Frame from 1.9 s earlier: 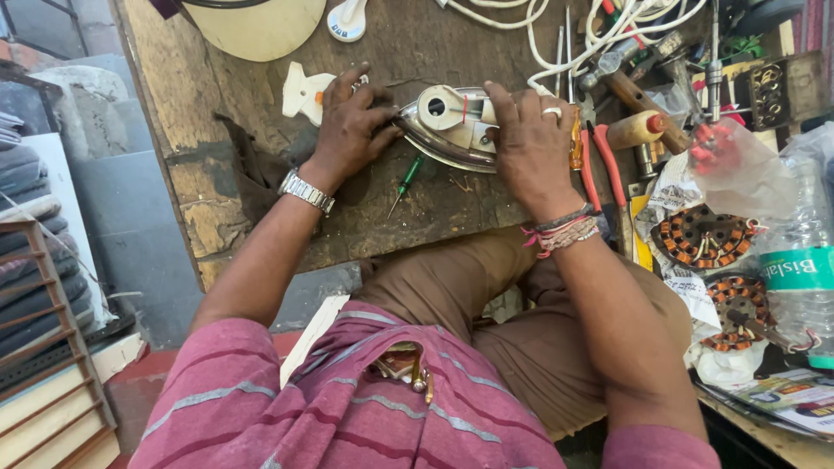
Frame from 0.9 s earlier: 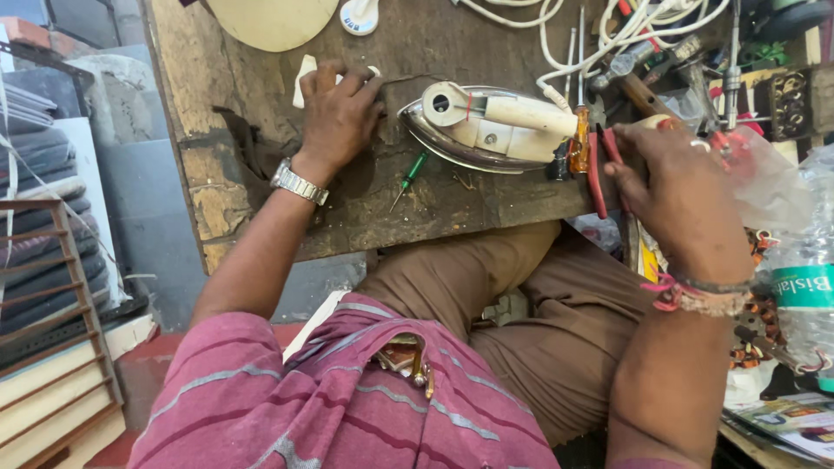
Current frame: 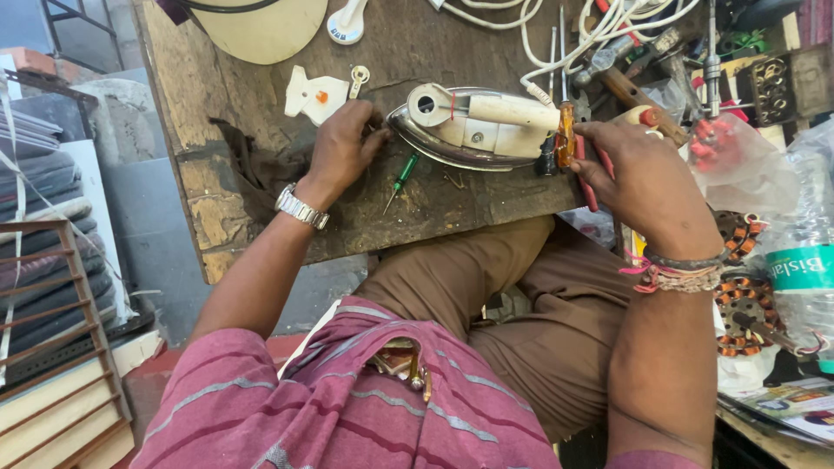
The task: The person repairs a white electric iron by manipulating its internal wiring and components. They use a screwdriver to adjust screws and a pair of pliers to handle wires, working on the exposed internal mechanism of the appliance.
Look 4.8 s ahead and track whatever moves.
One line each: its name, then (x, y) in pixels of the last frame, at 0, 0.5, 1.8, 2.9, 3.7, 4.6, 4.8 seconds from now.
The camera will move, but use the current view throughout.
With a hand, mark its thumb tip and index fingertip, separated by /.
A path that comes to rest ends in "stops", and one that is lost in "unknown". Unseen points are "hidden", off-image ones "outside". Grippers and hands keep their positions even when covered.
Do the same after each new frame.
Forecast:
left hand: (388, 131)/(374, 120) (434, 90)/(419, 87) (426, 110)/(426, 105) (422, 104)/(425, 98) (429, 104)/(430, 95) (363, 89)/(362, 58) (363, 86)/(368, 65)

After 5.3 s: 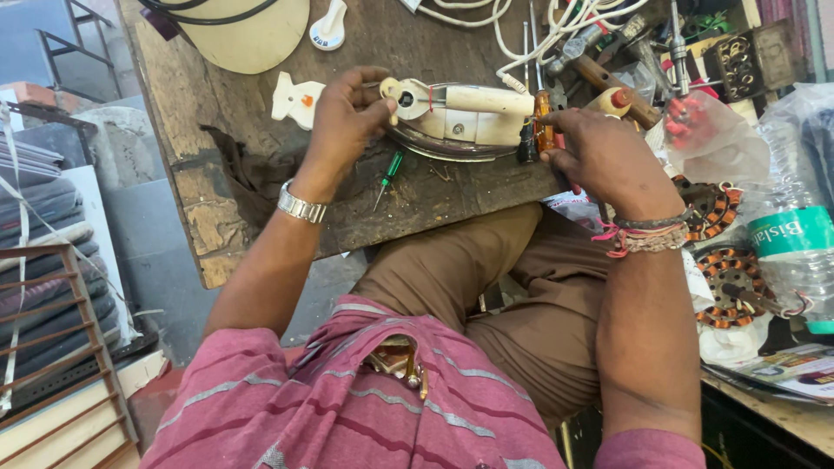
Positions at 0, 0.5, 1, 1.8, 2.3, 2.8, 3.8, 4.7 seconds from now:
small cream plastic lever with round head: (390, 94) (362, 74) (403, 79) (414, 78) (407, 99) stops
left hand: (394, 103)/(389, 76) (359, 85)/(363, 51) (397, 99)/(403, 93) (407, 97)/(409, 92) (409, 117)/(398, 95) (407, 116)/(403, 90) (399, 108)/(400, 86) (403, 111)/(408, 89)
right hand: (549, 156)/(550, 120) (547, 156)/(548, 121) (546, 160)/(548, 123) (546, 160)/(547, 121) (543, 159)/(546, 122) (544, 160)/(545, 123) (544, 161)/(546, 125) (410, 136)/(414, 114)

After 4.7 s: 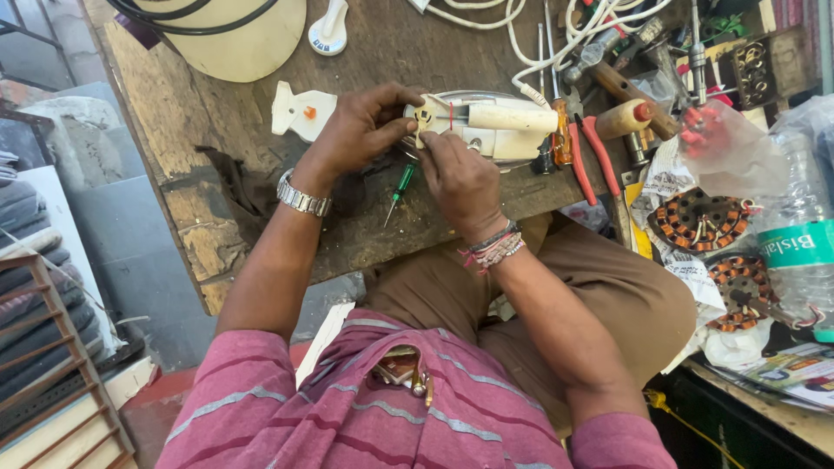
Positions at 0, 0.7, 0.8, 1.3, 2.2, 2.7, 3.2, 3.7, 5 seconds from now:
small green screwdriver: (400, 190) (400, 190) (400, 190) (400, 190) (395, 195) (425, 198) (466, 149) (454, 150) (459, 142)
left hand: (413, 124)/(418, 102) (411, 124)/(423, 102) (414, 126)/(427, 101) (413, 131)/(426, 105) (412, 155)/(418, 114) (408, 154)/(417, 110) (408, 151)/(416, 109) (410, 154)/(416, 111) (420, 131)/(418, 110)
right hand: (422, 151)/(426, 130) (421, 155)/(427, 130) (420, 154)/(429, 124) (418, 157)/(428, 125) (411, 204)/(393, 185) (438, 212)/(443, 199) (472, 165)/(480, 144) (458, 159)/(464, 141) (463, 149)/(469, 132)

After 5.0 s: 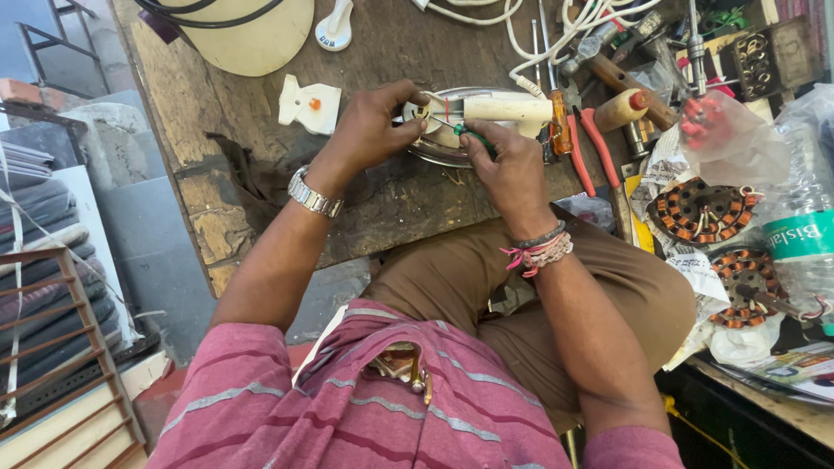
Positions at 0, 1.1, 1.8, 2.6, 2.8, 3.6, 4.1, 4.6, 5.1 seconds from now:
small green screwdriver: (461, 130) (459, 138) (460, 135) (474, 118) (470, 115) (459, 110) (474, 110) (461, 113) hidden
right hand: (465, 138)/(472, 122) (461, 146)/(467, 129) (460, 142)/(466, 126) (473, 119)/(478, 110) (467, 107)/(472, 105) (457, 101)/(464, 103) (453, 112)/(461, 102) (443, 114)/(451, 108) (458, 115)/(469, 111)

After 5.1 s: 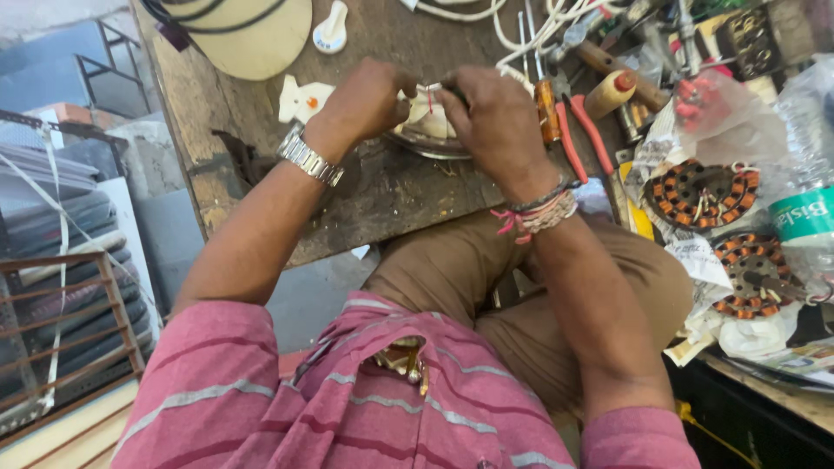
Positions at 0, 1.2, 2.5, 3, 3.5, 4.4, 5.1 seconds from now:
small green screwdriver: hidden (435, 105) hidden (453, 92) (468, 71) (448, 103) hidden
white electric iron: (452, 120) (460, 119) (461, 121) (463, 118) stops
left hand: (402, 106)/(414, 92) (408, 119)/(417, 95) (407, 118)/(415, 99) (407, 115)/(414, 96) (408, 114)/(419, 91) (418, 127)/(417, 95) (416, 118)/(417, 96)
right hand: (440, 97)/(452, 94) (431, 109)/(440, 99) (424, 90)/(433, 84) (440, 96)/(450, 87) (468, 89)/(458, 73) (441, 109)/(443, 96) (426, 88)/(437, 83)

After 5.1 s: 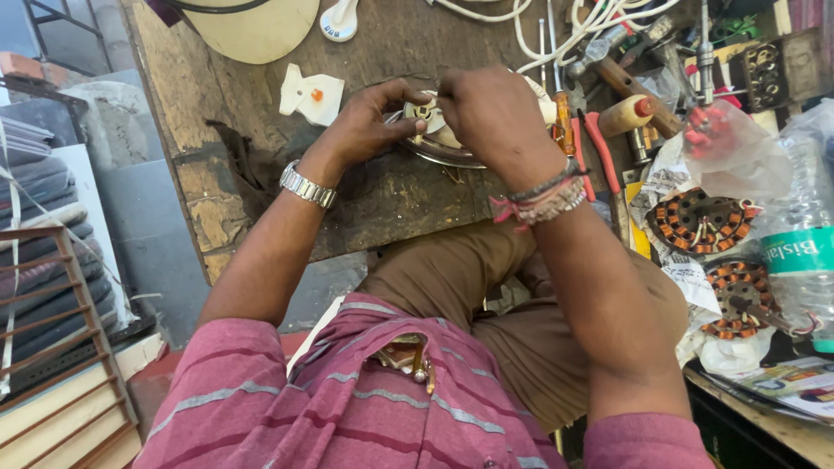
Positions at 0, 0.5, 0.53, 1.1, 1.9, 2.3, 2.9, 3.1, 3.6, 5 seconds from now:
small green screwdriver: hidden hidden hidden hidden (481, 138) (510, 136) (439, 108) (433, 109) (429, 104) (413, 95)
left hand: (424, 128)/(426, 104) (416, 117)/(426, 103) (416, 118)/(426, 103) (423, 126)/(430, 105) (420, 123)/(428, 102) (424, 122)/(432, 103) (422, 123)/(429, 94) (422, 120)/(418, 93) (418, 110)/(419, 104) (416, 100)/(418, 93)
right hand: (439, 101)/(450, 96) (438, 95)/(443, 90) (439, 96)/(444, 91) (446, 100)/(451, 93) (472, 142)/(481, 126) (508, 141)/(507, 129) (442, 117)/(445, 107) (439, 115)/(441, 107) (438, 118)/(435, 105) (429, 96)/(425, 88)

